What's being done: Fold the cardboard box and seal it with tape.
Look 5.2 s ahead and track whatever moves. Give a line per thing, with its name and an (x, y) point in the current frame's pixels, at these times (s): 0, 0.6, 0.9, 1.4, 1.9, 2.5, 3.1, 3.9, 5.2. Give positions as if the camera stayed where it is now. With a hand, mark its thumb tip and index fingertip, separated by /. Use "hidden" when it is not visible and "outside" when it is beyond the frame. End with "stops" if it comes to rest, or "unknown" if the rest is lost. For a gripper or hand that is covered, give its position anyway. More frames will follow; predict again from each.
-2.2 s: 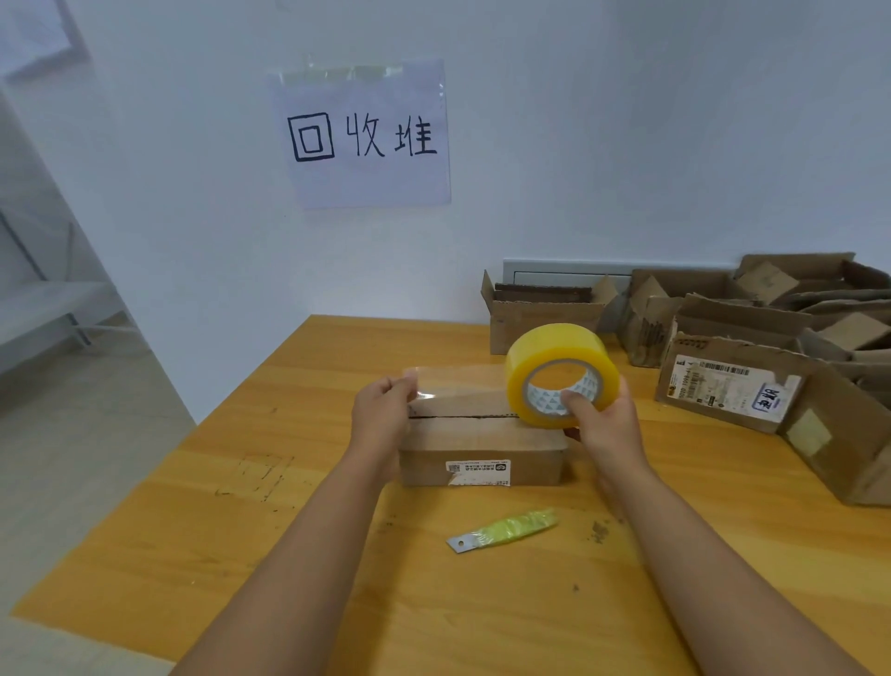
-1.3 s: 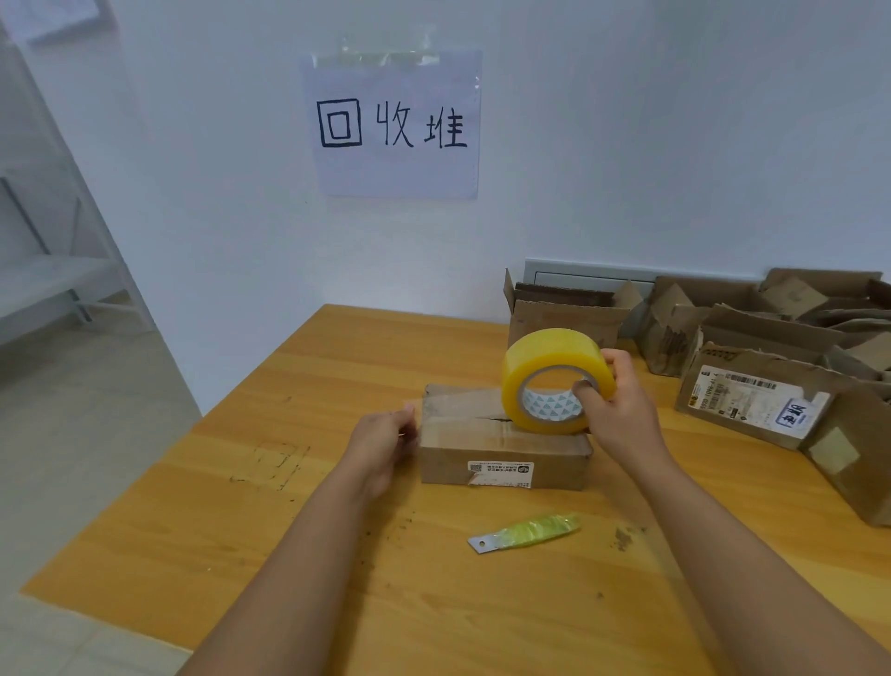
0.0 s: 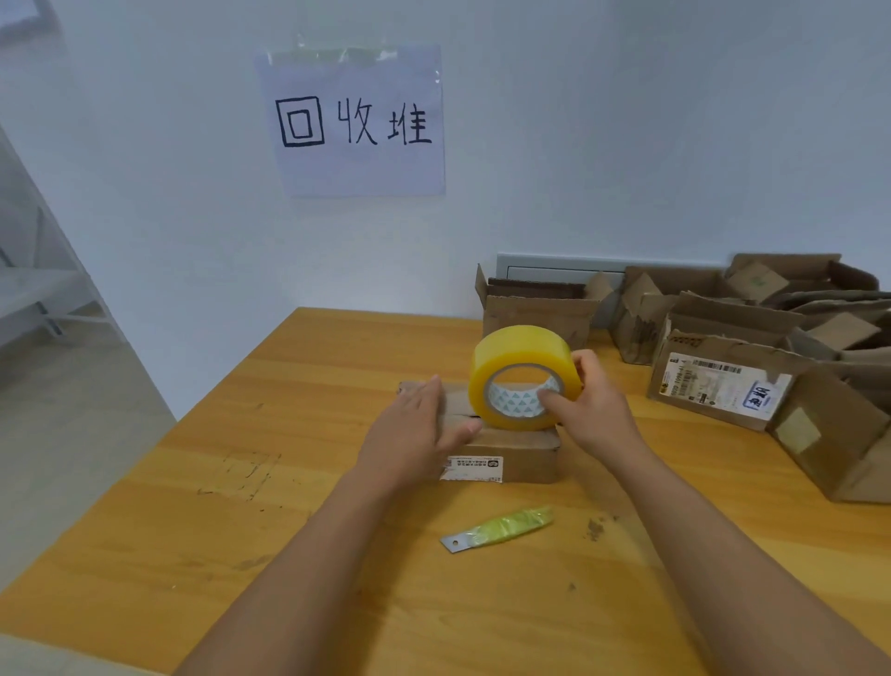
small brown cardboard box: (480, 436) (480, 433) (479, 434) (476, 431) (476, 430) (470, 427) (469, 427) (457, 413) (341, 411)
yellowish clear packing tape roll: (523, 378) (561, 374) (558, 375) (551, 375) (589, 384) (583, 384) (581, 379) (588, 406) (619, 414)
left hand: (475, 420)/(436, 374) (457, 425)/(426, 403) (459, 433)/(439, 405) (466, 428)/(444, 393) (485, 439)/(462, 399) (529, 454)/(493, 395) (547, 457)/(515, 396) (540, 440)/(529, 393) (420, 411)/(426, 382)
right hand: (539, 389)/(554, 369) (564, 391)/(577, 379) (563, 390)/(579, 380) (551, 397)/(574, 386) (607, 392)/(627, 381) (575, 412)/(585, 403) (599, 395)/(609, 391) (602, 425)/(618, 415) (639, 420)/(652, 400)

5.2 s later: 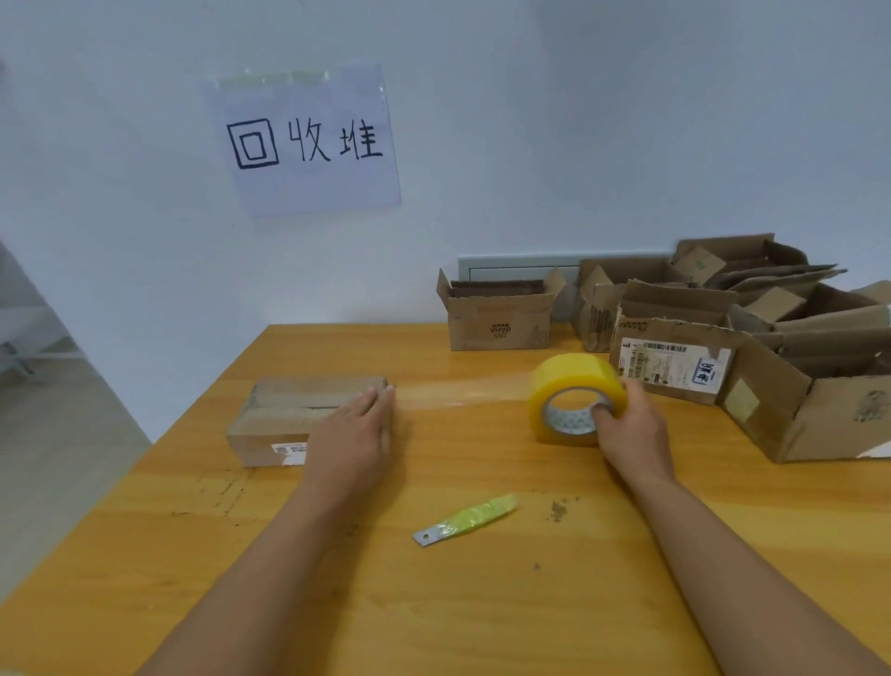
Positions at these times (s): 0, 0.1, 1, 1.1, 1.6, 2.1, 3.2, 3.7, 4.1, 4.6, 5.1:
small brown cardboard box: (309, 421) (302, 422) (301, 422) (302, 421) (303, 420) (301, 418) (297, 417) (286, 418) (285, 418) (287, 405) (286, 405)
yellowish clear packing tape roll: (576, 400) (580, 398) (542, 393) (542, 393) (536, 392) (496, 396) stops
yellow-green wrapped cutter blade: (466, 520) (466, 520) (457, 411) (459, 382) (508, 358) (427, 379) (407, 425) (435, 498) (444, 500) stops
left hand: (387, 414)/(392, 386) (379, 415)/(384, 388) (387, 430)/(382, 411) (386, 433)/(382, 417) (385, 431)/(381, 418) (380, 421)/(382, 413) (373, 428)/(379, 395) (364, 416)/(362, 403) (352, 409)/(348, 412) (302, 438)/(302, 434) (302, 435)/(303, 442)
right hand: (595, 404)/(607, 384) (601, 400)/(620, 371) (464, 434)/(450, 418) (450, 401)/(448, 390) (494, 400)/(492, 365) (432, 419)/(419, 379) (386, 427)/(389, 399) (441, 486)/(430, 482) (395, 443)/(388, 439) (318, 428)/(320, 420) (317, 432)/(319, 436)

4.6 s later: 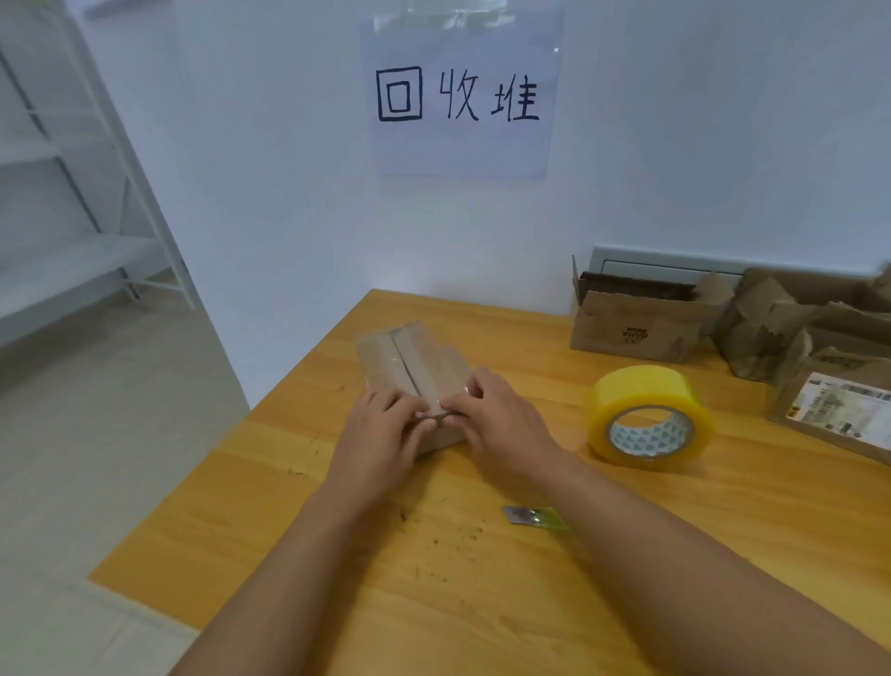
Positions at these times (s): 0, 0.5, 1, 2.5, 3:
small brown cardboard box: (415, 382) (413, 382) (424, 316) (476, 354) outside
left hand: (427, 420)/(427, 416) (426, 418)/(425, 425) (306, 337)/(269, 310) (360, 333)/(375, 324) (831, 355)/(815, 375)
right hand: (446, 413)/(444, 404) (444, 418)/(441, 421) (494, 311)/(481, 319) (605, 298)/(586, 295) outside

